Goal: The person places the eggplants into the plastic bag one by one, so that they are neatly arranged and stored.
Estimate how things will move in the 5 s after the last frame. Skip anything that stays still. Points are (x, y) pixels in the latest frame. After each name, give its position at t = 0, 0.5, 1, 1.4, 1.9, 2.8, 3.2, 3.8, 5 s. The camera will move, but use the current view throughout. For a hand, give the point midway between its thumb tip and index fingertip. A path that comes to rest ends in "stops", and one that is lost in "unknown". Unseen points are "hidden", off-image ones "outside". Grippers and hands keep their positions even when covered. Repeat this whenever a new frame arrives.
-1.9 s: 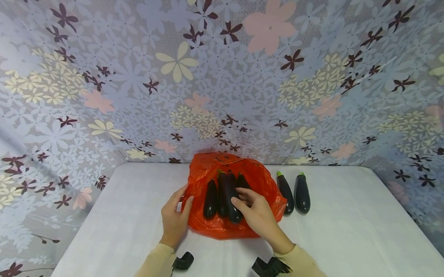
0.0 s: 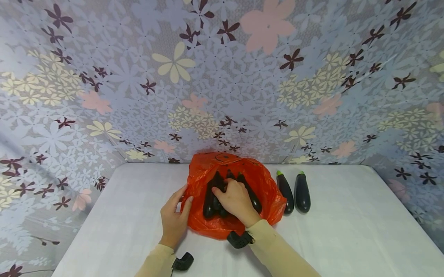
right hand: (224, 184) (224, 185) (225, 182) (229, 183) (236, 185) (270, 183) (288, 179) (307, 175) (319, 177)

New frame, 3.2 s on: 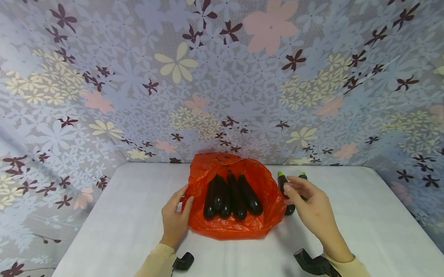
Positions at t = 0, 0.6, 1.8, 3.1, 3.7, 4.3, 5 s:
dark purple eggplant: (304, 182) (304, 182) (304, 182) (304, 182) (301, 193) (303, 191) (304, 185)
right hand: (290, 180) (308, 176) (321, 178) (313, 186) (312, 187) (314, 187) (316, 180)

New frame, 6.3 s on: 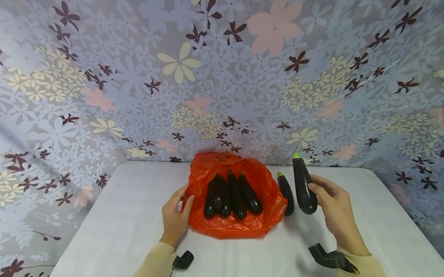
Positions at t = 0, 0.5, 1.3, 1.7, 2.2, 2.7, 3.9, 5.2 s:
dark purple eggplant: (304, 185) (294, 188) (275, 197) (267, 200) (258, 203) (250, 203) (238, 198) (232, 191)
right hand: (314, 177) (304, 181) (284, 190) (276, 193) (267, 197) (258, 196) (246, 191) (240, 184)

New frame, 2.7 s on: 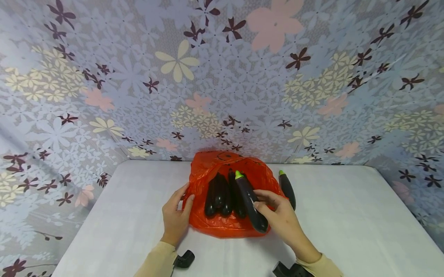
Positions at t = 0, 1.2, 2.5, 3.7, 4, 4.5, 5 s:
dark purple eggplant: (250, 202) (239, 198) (233, 191) stops
right hand: (259, 196) (246, 190) (241, 183) (243, 185) (247, 188) (259, 190) (271, 188)

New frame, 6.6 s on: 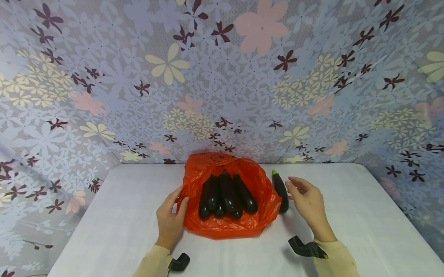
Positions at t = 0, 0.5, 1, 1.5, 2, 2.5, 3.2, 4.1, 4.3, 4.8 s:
dark purple eggplant: (280, 191) (280, 191) (280, 191) (280, 191) (283, 194) (283, 194) (284, 190) (286, 166) (290, 167) (302, 180)
right hand: (293, 178) (294, 181) (292, 184) (290, 186) (289, 188) (289, 189) (292, 186) (298, 178) (302, 177) (304, 178)

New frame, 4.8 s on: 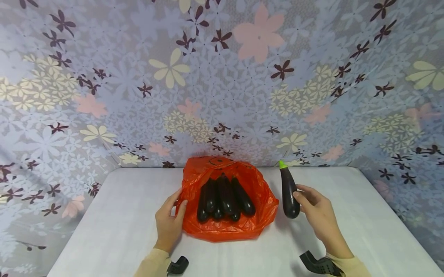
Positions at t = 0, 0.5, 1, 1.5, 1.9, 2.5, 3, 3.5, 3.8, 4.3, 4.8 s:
dark purple eggplant: (289, 191) (288, 196) (284, 201) (275, 206) (267, 208) (258, 206) (253, 202) (248, 200) (244, 198) (241, 196) (240, 194)
right hand: (299, 186) (298, 191) (293, 197) (284, 201) (276, 203) (267, 201) (261, 198) (256, 197) (253, 196) (249, 193) (248, 191)

